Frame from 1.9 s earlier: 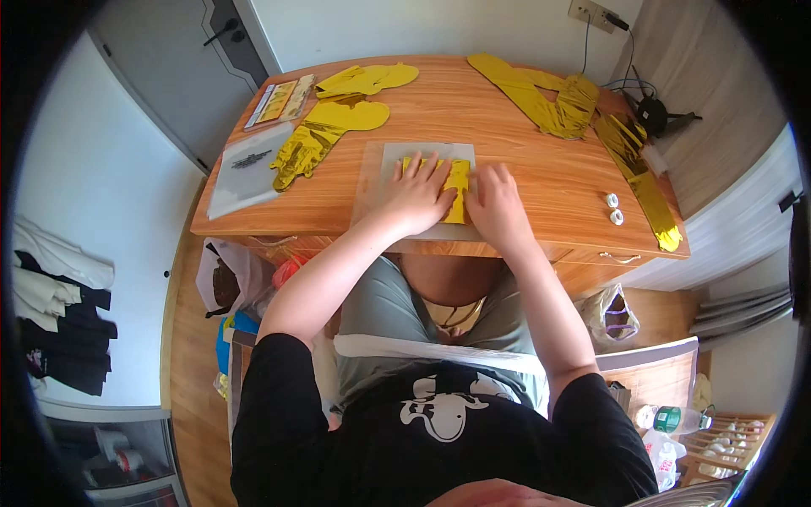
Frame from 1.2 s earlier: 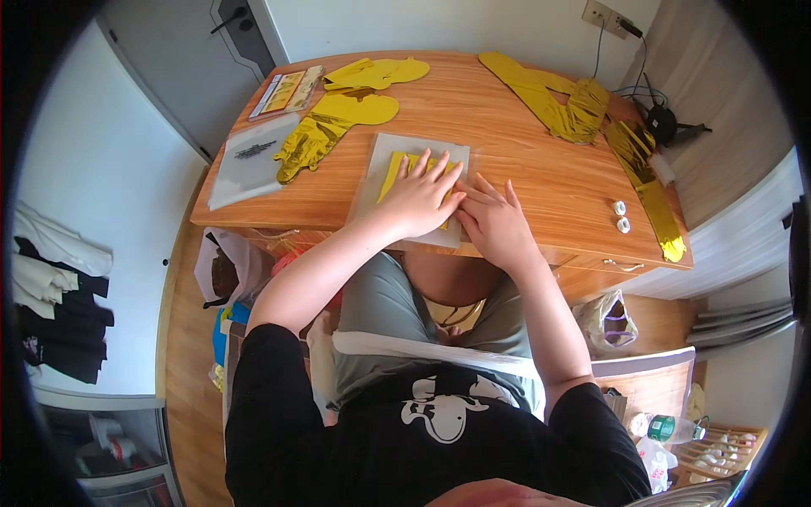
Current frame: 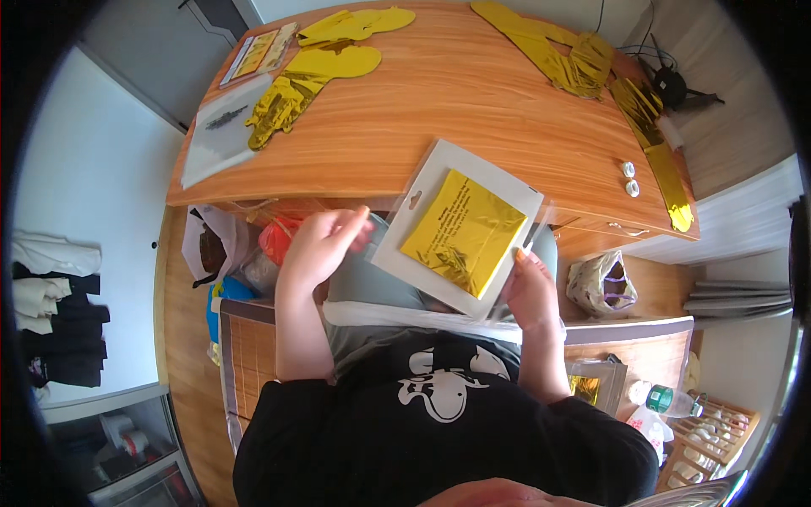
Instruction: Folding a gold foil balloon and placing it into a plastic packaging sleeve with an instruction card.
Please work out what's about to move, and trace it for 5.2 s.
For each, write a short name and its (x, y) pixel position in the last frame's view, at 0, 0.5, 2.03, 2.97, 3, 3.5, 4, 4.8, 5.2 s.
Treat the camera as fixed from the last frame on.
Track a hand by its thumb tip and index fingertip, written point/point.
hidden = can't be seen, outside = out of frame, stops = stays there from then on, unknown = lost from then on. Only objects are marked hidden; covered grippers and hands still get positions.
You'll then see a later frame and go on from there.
clear plastic sleeve with card and folded gold balloon: (461, 229) (478, 263) (472, 261) (493, 186) (491, 186) (497, 186) (497, 185) (490, 163) (483, 167)
left hand: (364, 204)/(364, 233) (419, 224)/(424, 223) (424, 213)/(434, 221) (486, 184)/(487, 141) (485, 185)/(487, 142) unknown
right hand: (521, 251)/(506, 246) (531, 293)/(521, 289) (530, 278)/(516, 273) (533, 250)/(551, 236) (527, 251)/(543, 235) (501, 251)/(510, 217) (483, 253)/(495, 211) (474, 217)/(489, 179) (496, 224)/(508, 190)

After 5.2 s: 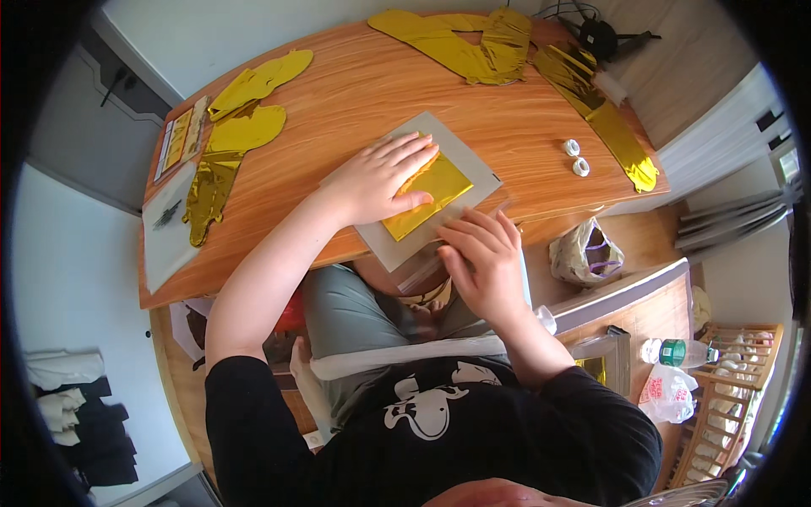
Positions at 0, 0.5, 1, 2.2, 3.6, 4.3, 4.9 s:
left hand: (426, 199)/(431, 145) (425, 217)/(428, 134) (426, 168)/(450, 142) (368, 104)/(377, 90) (436, 216)/(437, 137) stops
right hand: (438, 258)/(440, 220) (434, 254)/(444, 205) (430, 264)/(438, 210) (404, 296)/(393, 237) (625, 111)/(622, 113) (628, 115)/(627, 117) (637, 131)/(638, 135)

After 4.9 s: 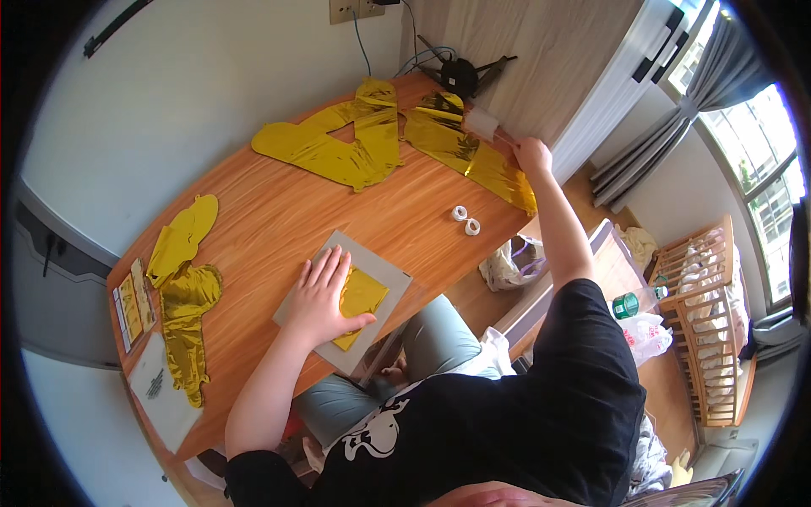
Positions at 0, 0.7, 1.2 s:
thin translucent plastic straw: (506, 139) (426, 296) (386, 273)
right hand: (516, 146)/(518, 147) (455, 307)/(458, 302) (407, 286)/(414, 282)

